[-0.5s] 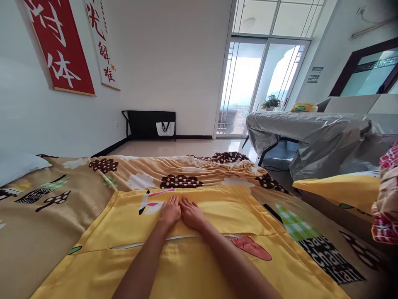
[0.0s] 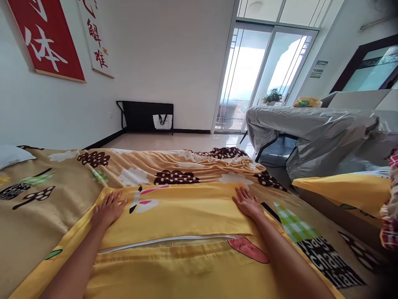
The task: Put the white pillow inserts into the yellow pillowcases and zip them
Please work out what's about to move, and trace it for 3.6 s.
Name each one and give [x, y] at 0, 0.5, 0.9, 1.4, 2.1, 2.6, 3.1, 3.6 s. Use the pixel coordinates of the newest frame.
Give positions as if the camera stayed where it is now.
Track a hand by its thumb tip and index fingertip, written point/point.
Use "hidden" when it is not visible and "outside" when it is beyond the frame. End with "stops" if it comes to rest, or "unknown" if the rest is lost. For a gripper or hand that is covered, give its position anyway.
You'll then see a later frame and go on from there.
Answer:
yellow pillowcase with rabbit print: [177, 248] [177, 248] [177, 248] [177, 248] [185, 236] [182, 235] stops
right hand: [235, 198]/[237, 189] [240, 214]/[238, 200] [224, 224]/[220, 210] [216, 265]/[204, 235] outside/[183, 273] outside/[186, 275] outside/[182, 285] outside/[204, 295]

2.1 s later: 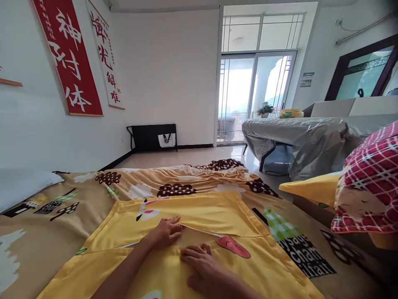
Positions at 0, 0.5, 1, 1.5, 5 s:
left hand: [181, 236]/[185, 233] [177, 220]/[178, 227] [178, 220]/[178, 221] [179, 226]/[176, 218] unknown
right hand: [189, 286]/[177, 263] [188, 285]/[179, 263] [189, 293]/[177, 274] [188, 298]/[196, 287] unknown

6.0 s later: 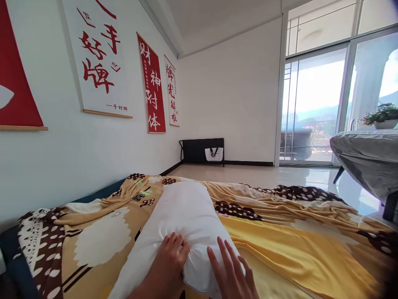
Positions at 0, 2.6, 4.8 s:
white pillow insert: [183, 237] [206, 171] [246, 239]
left hand: [183, 261]/[188, 250] [245, 227]/[263, 232] unknown

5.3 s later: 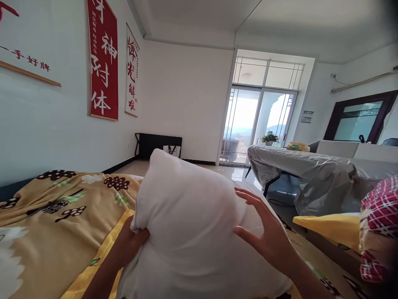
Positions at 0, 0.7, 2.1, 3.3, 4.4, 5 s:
white pillow insert: [196, 228] [196, 241] [236, 241] [218, 234] [216, 215] [250, 219]
left hand: [145, 227]/[145, 228] [136, 211]/[140, 196] [155, 223]/[153, 215] [171, 223]/[170, 238] [176, 258]/[177, 271] outside
right hand: [234, 221]/[235, 193] [175, 186]/[178, 173] [162, 244]/[158, 220] [177, 226]/[186, 204] [203, 184]/[197, 180] [218, 166]/[217, 165]

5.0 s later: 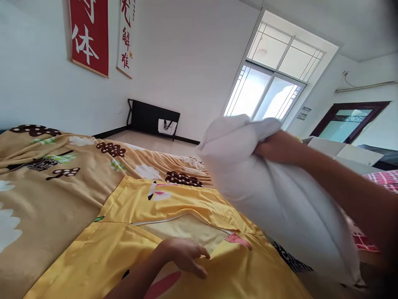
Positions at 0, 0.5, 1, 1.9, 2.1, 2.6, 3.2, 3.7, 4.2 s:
yellow pillowcase with rabbit print: [174, 241] [154, 234] [159, 236] [143, 234] [148, 239] [146, 250] [140, 264] [154, 251] [165, 250]
white pillow insert: [277, 195] [235, 225] [231, 218] [233, 230] [234, 231] [237, 234] [241, 237] [240, 227] [240, 219]
left hand: [205, 279]/[210, 258] [151, 221]/[151, 219] [160, 210]/[161, 212] [168, 197]/[162, 205] [171, 198]/[164, 204] [168, 200]/[166, 206] [161, 202]/[162, 203] [152, 211]/[152, 215] [160, 240]/[161, 240]
right hand: [248, 142]/[246, 140] [191, 205]/[179, 204] [215, 188]/[203, 186] [178, 223]/[172, 225] unknown

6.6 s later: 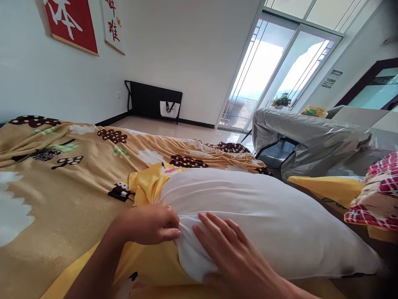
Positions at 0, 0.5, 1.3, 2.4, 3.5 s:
yellow pillowcase with rabbit print: [155, 257] [186, 266] [159, 260] [166, 215] [174, 197]
white pillow insert: [261, 224] [264, 204] [263, 226] [280, 221] [262, 211]
left hand: [178, 234]/[168, 243] [186, 264]/[181, 247] [178, 249]/[179, 244] [220, 228]/[224, 230] [184, 202]/[178, 207]
right hand: [203, 260]/[192, 228] [218, 213]/[191, 211] [209, 260]/[194, 248] [213, 218]/[216, 220] [195, 199]/[193, 195]

